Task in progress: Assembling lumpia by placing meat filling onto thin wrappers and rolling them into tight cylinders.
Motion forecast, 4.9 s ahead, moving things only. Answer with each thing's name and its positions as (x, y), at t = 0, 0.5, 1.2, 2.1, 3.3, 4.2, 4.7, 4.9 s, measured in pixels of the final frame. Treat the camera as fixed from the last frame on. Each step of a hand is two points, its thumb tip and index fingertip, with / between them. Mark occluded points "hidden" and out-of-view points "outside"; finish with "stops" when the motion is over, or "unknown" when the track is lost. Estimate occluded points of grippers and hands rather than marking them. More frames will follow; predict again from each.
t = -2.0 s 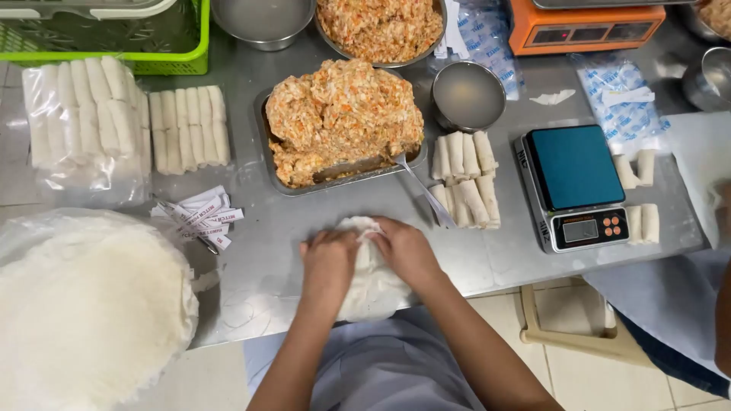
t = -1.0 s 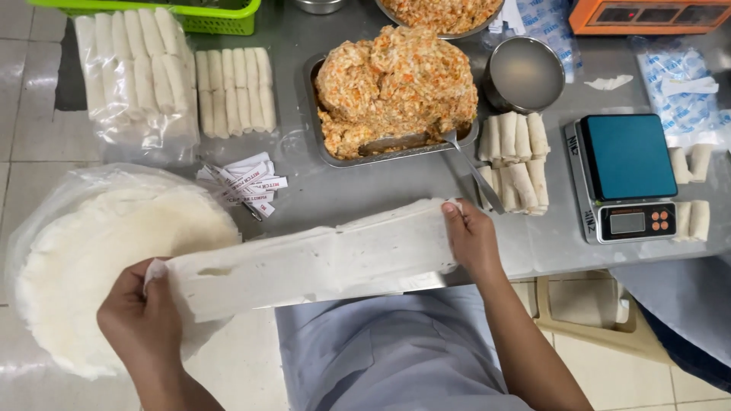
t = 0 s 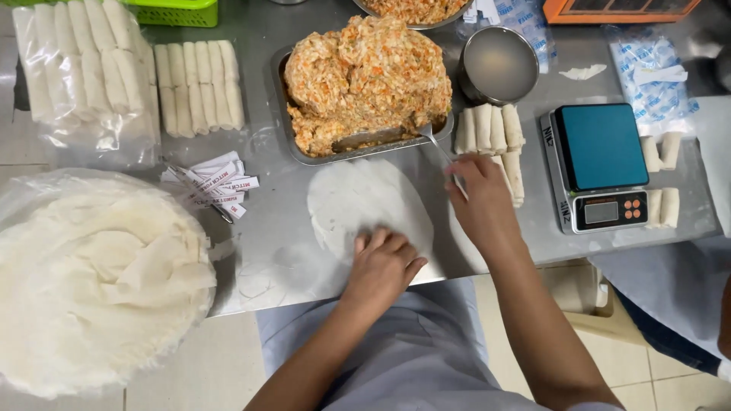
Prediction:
thin lumpia wrapper: (368, 208) (355, 227) (355, 227) (355, 227) (355, 227) (348, 220) (351, 240) (354, 227)
metal fork: (443, 156) (376, 143) (395, 127) (405, 115) (369, 145) (383, 235) (413, 165) (435, 144)
left hand: (423, 261)/(415, 257) (298, 190)/(284, 173) (302, 164)/(286, 147) (299, 162)/(282, 144) (296, 168)/(276, 149) (359, 276)/(358, 275) (364, 296)/(361, 293) (350, 249)/(346, 247)
right hand: (449, 186)/(450, 172) (417, 171)/(390, 153) (439, 128)/(408, 128) (453, 139)/(427, 126) (416, 155)/(384, 151) (425, 248)/(403, 237) (456, 209)/(428, 178) (456, 162)/(442, 151)

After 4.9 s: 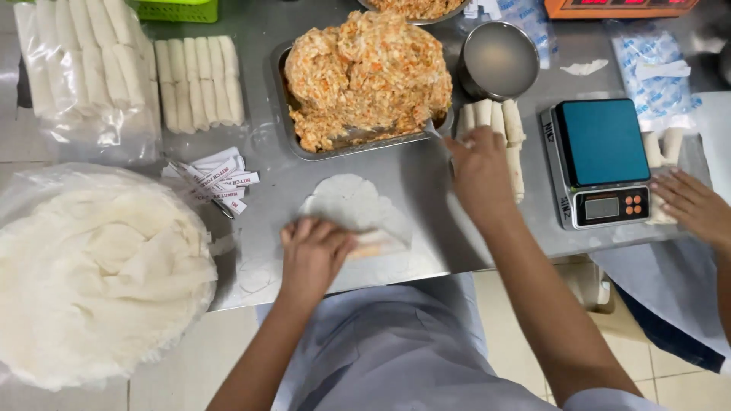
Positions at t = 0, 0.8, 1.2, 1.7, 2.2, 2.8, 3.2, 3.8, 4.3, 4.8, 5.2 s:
thin lumpia wrapper: (356, 219) (345, 220) (348, 208) (356, 211) (354, 213) (360, 242) (359, 248) (354, 234) (357, 224) (386, 250) (472, 159)
metal fork: (437, 136) (450, 158) stops
left hand: (352, 241)/(348, 239) (325, 250)/(318, 245) (329, 249)/(337, 243) (354, 245)/(365, 221) (350, 248)/(365, 235) (364, 283)/(366, 272) (363, 282)/(360, 270) (354, 238)/(344, 236) (342, 219)/(343, 213) (384, 248)/(375, 242) (384, 247)/(389, 243)
right hand: (459, 154)/(445, 143) (364, 248)/(361, 244) (340, 246)/(328, 215) (369, 246)/(366, 241) (479, 101)/(500, 69) (371, 241)/(350, 193) (371, 289)/(370, 269) (360, 254)/(359, 243) (372, 215)/(367, 208) (382, 255)/(375, 237) (474, 171)/(481, 156)

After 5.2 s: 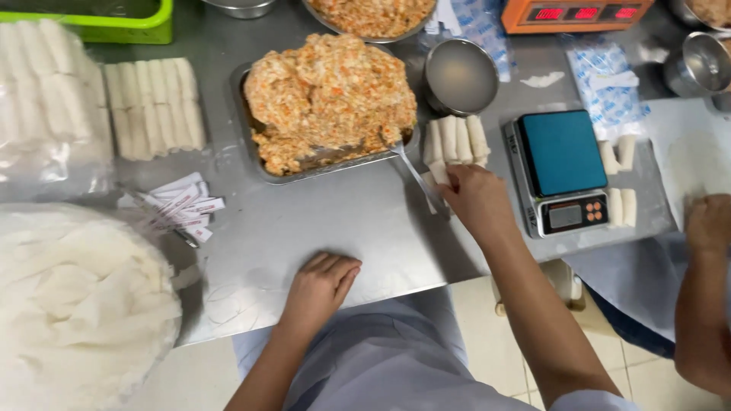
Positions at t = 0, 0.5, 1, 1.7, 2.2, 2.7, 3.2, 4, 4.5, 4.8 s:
thin lumpia wrapper: (97, 303) (97, 303) (97, 303) (97, 303) (97, 303) (97, 303) (92, 297) (345, 232) (320, 254) (313, 257)
bunch of rolled lumpia: (439, 194) (439, 194) (439, 194) (455, 198) (534, 190) (567, 151) stops
left hand: (357, 270)/(362, 265) (230, 321)/(232, 308) (346, 290)/(341, 261) (434, 232)/(443, 177) (501, 207)/(531, 167) (410, 249)/(428, 231) (154, 326)/(161, 326) (255, 221)/(256, 207) (302, 294)/(294, 283) (327, 315)/(320, 313)
right hand: (442, 189)/(448, 173) (463, 188)/(464, 178) (471, 203)/(486, 162) (444, 236)/(474, 181) (517, 225)/(542, 176) (466, 250)/(475, 225) (349, 274)/(336, 272) (414, 222)/(370, 217) (403, 263)/(384, 258) (374, 276)/(369, 236)

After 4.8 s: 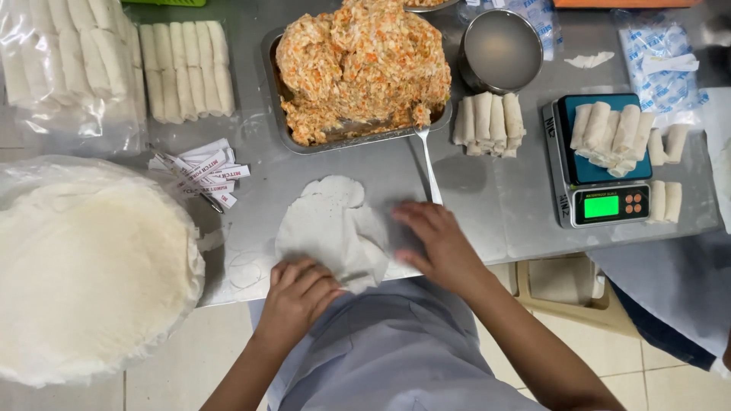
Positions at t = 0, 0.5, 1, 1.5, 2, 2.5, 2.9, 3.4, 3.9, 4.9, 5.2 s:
thin lumpia wrapper: (333, 233) (337, 226) (358, 177) (380, 189) (341, 227) (345, 227) (365, 169) (343, 222) (343, 222) (327, 222) (332, 223)
metal fork: (429, 167) (429, 167) (429, 167) (429, 167) (429, 167) (429, 167) (429, 167) (431, 158) (332, 136) (368, 245) (414, 243)
left hand: (344, 290)/(337, 288) (356, 192)/(352, 175) (322, 199)/(327, 188) (320, 246)/(304, 254) (317, 278)/(310, 249) (345, 229)/(341, 197) (344, 218)/(355, 202) (326, 261)/(327, 249) (296, 193)/(280, 163) (340, 283)/(336, 280) (337, 289)/(334, 287)
right hand: (394, 254)/(391, 214) (337, 247)/(344, 169) (406, 182)/(395, 170) (423, 245)/(405, 223) (420, 247)/(405, 232) (393, 208)/(390, 200) (420, 210)/(415, 204) (435, 186)/(438, 155) (371, 151)/(343, 139) (413, 260)/(389, 247) (457, 257)/(436, 244)

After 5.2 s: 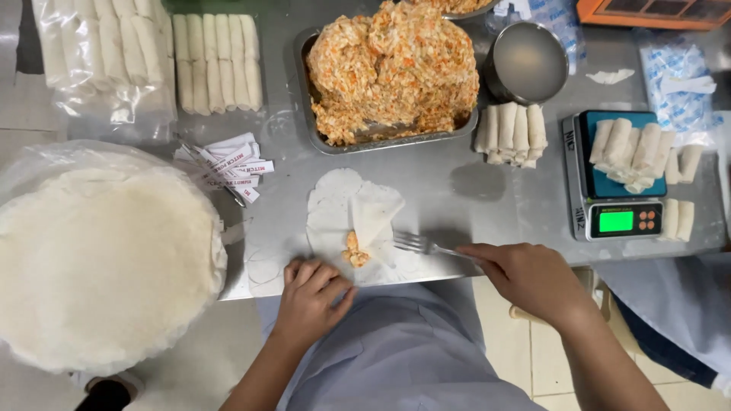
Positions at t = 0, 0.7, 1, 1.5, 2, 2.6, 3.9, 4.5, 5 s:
thin lumpia wrapper: (353, 223) (358, 224) (350, 219) (361, 218) (365, 221) (362, 215) (381, 214) stops
metal fork: (434, 248) (437, 219) (374, 183) (378, 222) (383, 212) (475, 162) stops
left hand: (353, 289)/(351, 286) (351, 281)/(351, 271) (416, 271)/(402, 244) (349, 275)/(348, 262) (352, 275)/(345, 277) (355, 248)/(354, 232) (379, 252)/(390, 248) (360, 250)/(372, 224) (360, 257)/(384, 242)
right hand: (478, 264)/(456, 250) (459, 242)/(452, 223) (394, 197)/(379, 183) (415, 231)/(386, 220) (434, 238)/(400, 221) (371, 253)/(363, 236) (419, 251)/(419, 246) (396, 258)/(383, 254) (522, 111)/(535, 81)

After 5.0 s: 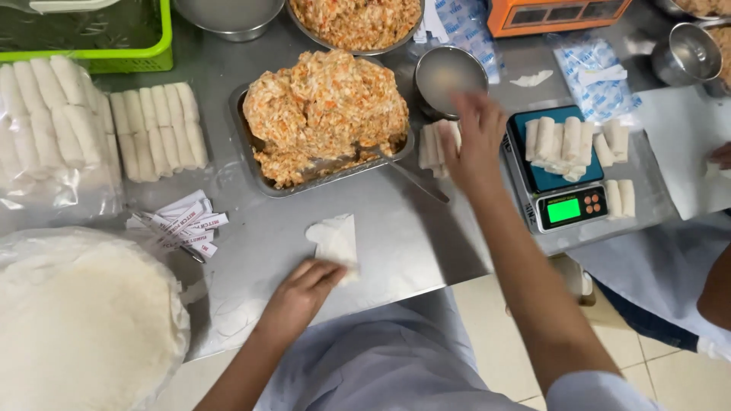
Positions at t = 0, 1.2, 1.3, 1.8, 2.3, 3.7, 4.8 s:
thin lumpia wrapper: (335, 245) (353, 270) (353, 265) (351, 257) (351, 250) (559, 125) hidden
left hand: (326, 287)/(345, 267) (355, 301)/(355, 286) (354, 302)/(355, 292) (347, 265)/(345, 259) (339, 246)/(341, 240) (396, 263)/(379, 218) (525, 164)/(560, 126)
right hand: (445, 125)/(452, 96) (363, 304)/(357, 290) (362, 294)/(354, 286) (352, 275)/(352, 264) (365, 250)/(362, 245) (504, 252)/(491, 232) (539, 181)/(563, 135)

